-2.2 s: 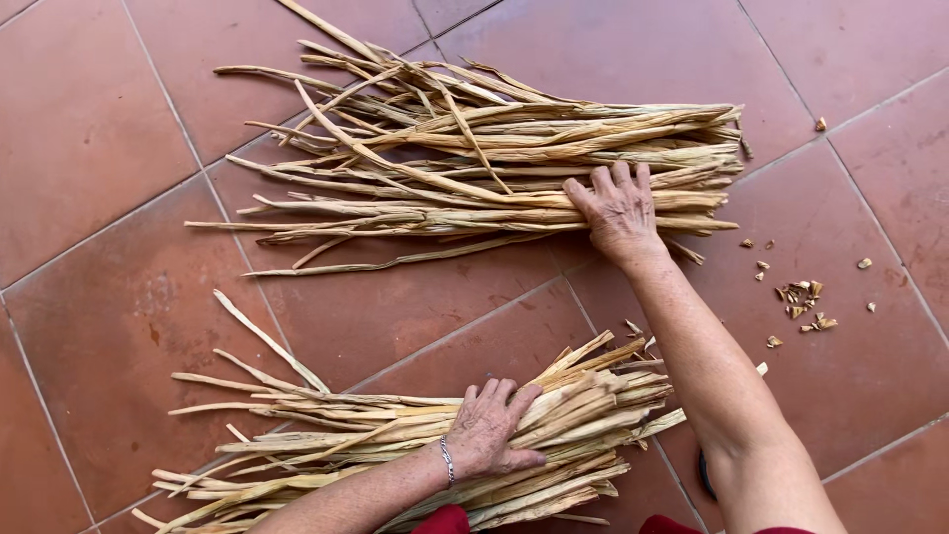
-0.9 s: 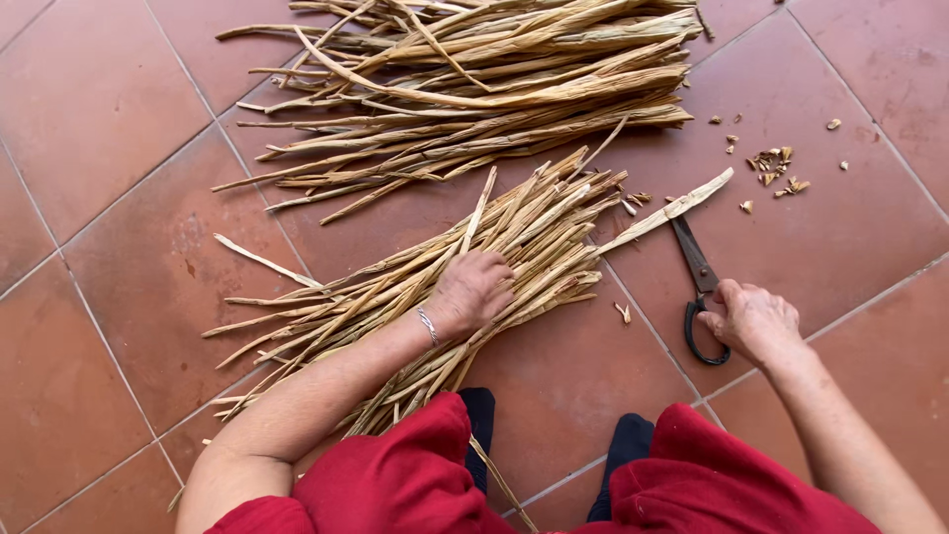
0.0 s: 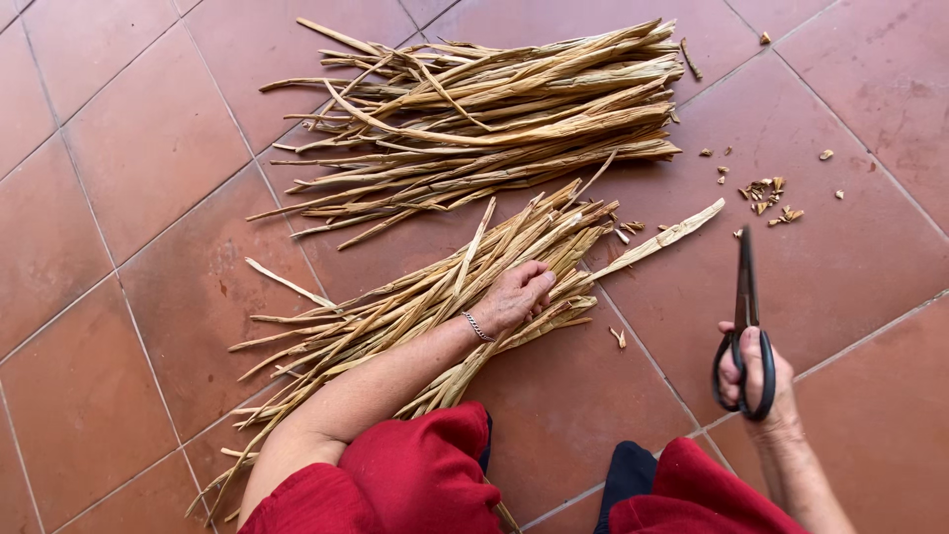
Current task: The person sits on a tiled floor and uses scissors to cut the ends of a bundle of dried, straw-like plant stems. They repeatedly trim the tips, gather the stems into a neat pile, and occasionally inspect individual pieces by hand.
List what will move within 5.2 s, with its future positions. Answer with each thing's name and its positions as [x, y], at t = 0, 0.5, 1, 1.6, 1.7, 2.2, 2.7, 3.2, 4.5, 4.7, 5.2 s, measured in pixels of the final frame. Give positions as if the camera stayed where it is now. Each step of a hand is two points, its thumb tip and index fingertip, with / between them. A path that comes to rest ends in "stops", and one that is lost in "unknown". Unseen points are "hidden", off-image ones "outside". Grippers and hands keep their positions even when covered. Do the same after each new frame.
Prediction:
black-handled metal scissors: [744, 326] [634, 332] [638, 329] [609, 335] [606, 330] [600, 334] [614, 331] [610, 332] [624, 329] [620, 336] [606, 330]
large handful of dried stems: hidden [523, 328] [508, 326] [454, 306] [470, 312] [499, 335] [461, 302] [467, 305] [471, 311] [462, 314] [496, 324]
left hand: [551, 277]/[554, 276] [562, 309]/[560, 308] [546, 297]/[541, 296] [497, 247]/[490, 245] [513, 263]/[509, 263] [541, 306]/[540, 308] [501, 245]/[495, 240] [503, 249]/[503, 247] [497, 268]/[497, 257] [502, 271]/[495, 254] [537, 302]/[536, 285]
right hand: [745, 330]/[719, 329] [637, 342]/[612, 322] [643, 333]/[616, 337] [627, 345]/[611, 339] [623, 341]/[606, 332] [614, 336]/[596, 330] [634, 329]/[610, 336] [626, 335]/[608, 335] [635, 322]/[612, 330] [634, 328]/[611, 335] [616, 327]/[601, 315]

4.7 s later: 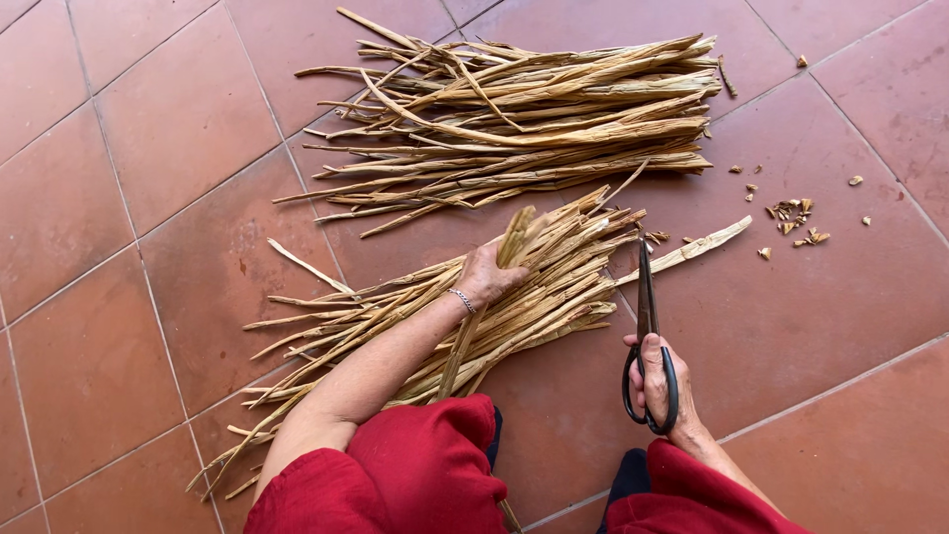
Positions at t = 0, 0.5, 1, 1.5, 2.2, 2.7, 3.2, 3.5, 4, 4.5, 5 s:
black-handled metal scissors: [648, 337] [631, 330] [629, 331] [667, 325] [659, 332] [611, 340] [606, 336] [605, 338] [606, 339] [639, 324] [641, 335]
large handful of dried stems: [477, 311] [511, 323] [527, 332] [503, 320] [483, 330] [521, 318] [538, 319] [544, 320] [548, 323] [535, 317] [500, 299]
left hand: [520, 272]/[513, 253] [555, 303]/[554, 287] [573, 323]/[569, 302] [540, 291]/[536, 272] [503, 326]/[493, 311] [556, 298]/[554, 292] [567, 304]/[567, 299] [575, 303]/[573, 303] [577, 309]/[575, 315] [559, 294]/[558, 299] [538, 275]/[529, 262]
right hand: [653, 335]/[628, 342] [635, 333]/[619, 321] [633, 337]/[613, 323] [679, 328]/[640, 327] [667, 334]/[636, 335] [611, 345]/[597, 331] [609, 345]/[594, 326] [611, 346]/[589, 331] [615, 347]/[585, 337] [654, 332]/[617, 316] [649, 339]/[619, 331]

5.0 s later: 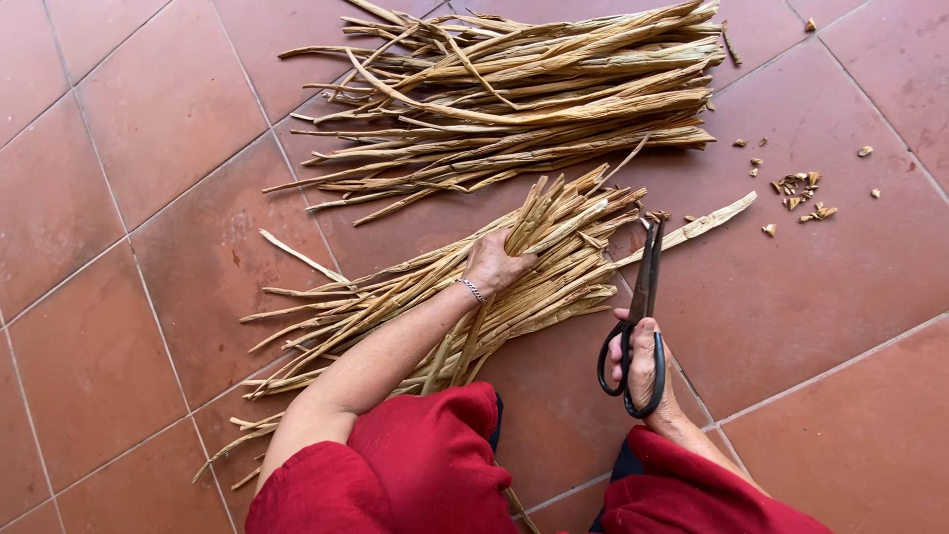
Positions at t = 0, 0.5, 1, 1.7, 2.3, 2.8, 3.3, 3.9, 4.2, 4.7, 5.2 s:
black-handled metal scissors: [641, 317] [624, 312] [620, 315] [616, 316] [647, 321] [632, 320] [614, 322] [614, 324] [656, 316] [641, 327] [625, 324]
large handful of dried stems: [497, 285] [504, 298] [521, 306] [521, 307] [500, 313] [501, 309] [513, 304] [523, 315] [508, 305] [509, 319] [517, 310]
left hand: [534, 260]/[525, 246] [547, 276]/[544, 261] [555, 300]/[552, 277] [557, 299]/[553, 275] [534, 310]/[528, 284] [528, 302]/[519, 289] [542, 295]/[546, 282] [552, 307]/[558, 301] [538, 296]/[531, 279] [536, 304]/[534, 278] [543, 311]/[544, 280]
right hand: [648, 321]/[618, 313] [626, 317]/[608, 313] [621, 320]/[606, 311] [618, 322]/[601, 316] [657, 318]/[624, 324] [637, 320]/[611, 326] [618, 329]/[601, 315] [617, 329]/[599, 323] [664, 318]/[630, 321] [646, 328]/[620, 326] [625, 332]/[612, 315]

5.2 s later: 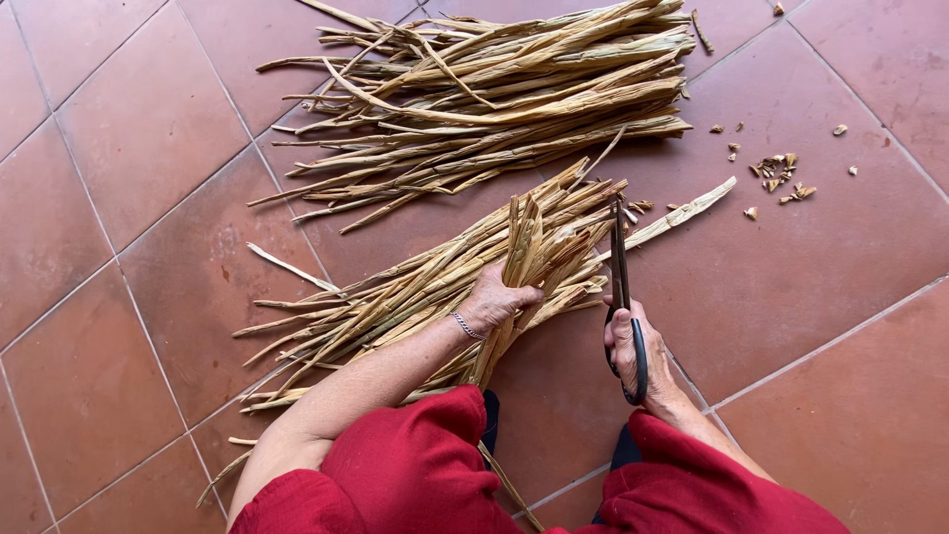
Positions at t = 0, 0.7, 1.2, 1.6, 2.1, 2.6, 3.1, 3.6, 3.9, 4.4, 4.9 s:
black-handled metal scissors: [621, 304] [662, 296] [589, 329] [593, 330] [585, 332] [589, 316] [634, 298] [679, 284] [704, 291] [669, 305] [656, 299]
loose, uneven bundle of dried stems: [439, 289] [439, 289] [439, 289] [439, 289] [439, 289] [439, 289] [439, 289] [468, 309] [485, 311] [501, 307] [501, 307]
large handful of dried stems: [515, 297] [486, 283] [228, 198] [244, 164] [506, 41] [512, 68] hidden hidden hidden hidden hidden
small handful of dried stems: hidden hidden hidden hidden hidden hidden hidden hidden hidden [479, 234] [556, 290]
left hand: [540, 296]/[540, 266] [511, 275]/[514, 258] [253, 137]/[249, 123] [312, 94]/[316, 68] [597, 47]/outside [611, 111]/[592, 32] [503, 266]/[477, 250] [558, 296]/[534, 238] [587, 287]/[562, 252] [534, 208]/[529, 202] [613, 260]/[609, 256]
right hand: [621, 311]/[609, 297] [662, 299]/[638, 303] [582, 335]/[586, 329] [586, 341]/[593, 337] [577, 343]/[577, 328] [582, 326]/[578, 312] [625, 308]/[615, 301] [680, 284]/[658, 283] [706, 293]/[679, 287] [669, 317]/[653, 293] [658, 305]/[644, 289]

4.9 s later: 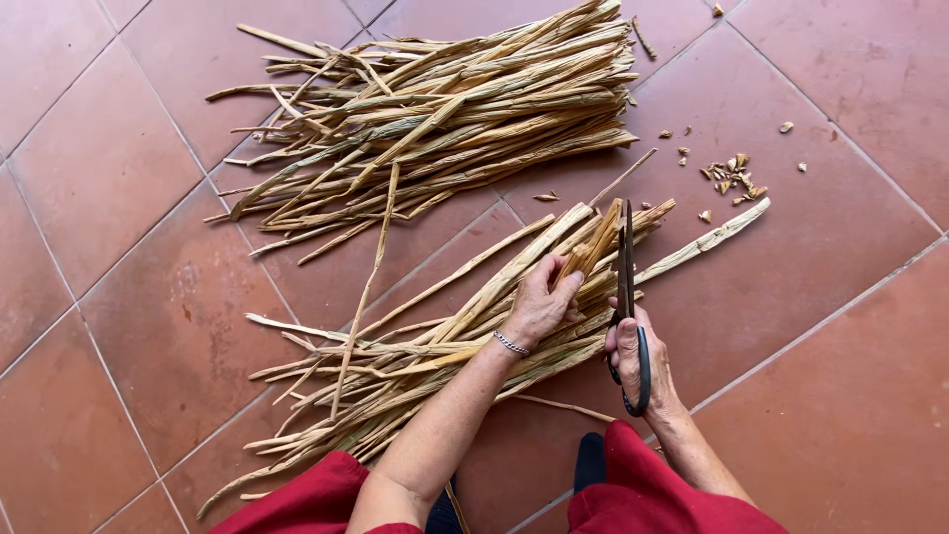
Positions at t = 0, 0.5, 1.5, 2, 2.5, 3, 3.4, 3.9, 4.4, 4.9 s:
black-handled metal scissors: [626, 311] [627, 314] [641, 308] [621, 318] [618, 317] [621, 316] [613, 314] [623, 316] [671, 309] [644, 305]
small handful of dried stems: [526, 309] [535, 312] [503, 303] [489, 278] [502, 283] [502, 287] [511, 291] [514, 291] [520, 276] [509, 279]
left hand: [580, 274]/[576, 269] [587, 282]/[582, 277] [560, 278]/[568, 270] [541, 244]/[537, 246] [557, 247]/[554, 241] [561, 255]/[561, 259] [572, 270]/[570, 267] [570, 270]/[567, 261] [579, 258]/[564, 249] [562, 262]/[560, 252]
right hand: [627, 320]/[614, 299] [622, 321]/[618, 306] [624, 320]/[637, 290] [636, 312]/[603, 322] [621, 319]/[601, 314] [620, 324]/[606, 304] [607, 323]/[602, 300] [622, 320]/[605, 316] [677, 310]/[647, 309] [645, 308]/[630, 294]

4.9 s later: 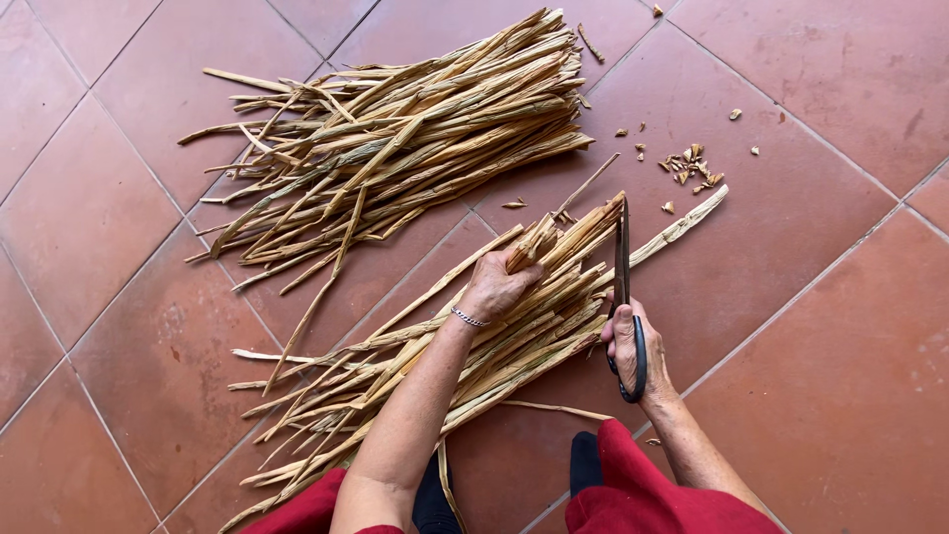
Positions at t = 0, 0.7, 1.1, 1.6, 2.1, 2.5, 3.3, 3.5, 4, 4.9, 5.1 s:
black-handled metal scissors: [623, 304] [609, 311] [634, 295] [690, 278] [705, 272] [695, 293] [689, 288] stops
small handful of dried stems: [492, 291] [499, 297] [492, 306] [458, 300] [446, 294] hidden hidden hidden hidden hidden hidden
single thick dried stem: hidden hidden hidden [559, 307] [548, 293] [548, 280] [560, 262] [567, 296] [561, 276] [559, 278] [551, 288]
left hand: [541, 270]/[540, 260] [557, 274]/[550, 269] [556, 307]/[554, 294] [515, 281]/[515, 269] [546, 300]/[543, 297] [549, 282]/[553, 276] [546, 263]/[559, 244] [562, 295]/[561, 294] [560, 283]/[554, 266] [535, 291]/[544, 271] [550, 304]/[562, 275]
right hand: [624, 307]/[611, 295] [600, 313]/[597, 309] [623, 299]/[612, 286] [647, 288]/[664, 265] [667, 276]/[685, 261] [683, 327]/[713, 287] [613, 325]/[600, 307] [638, 299]/[632, 290] [609, 314]/[603, 295] [666, 303]/[677, 253] [604, 319]/[600, 272]

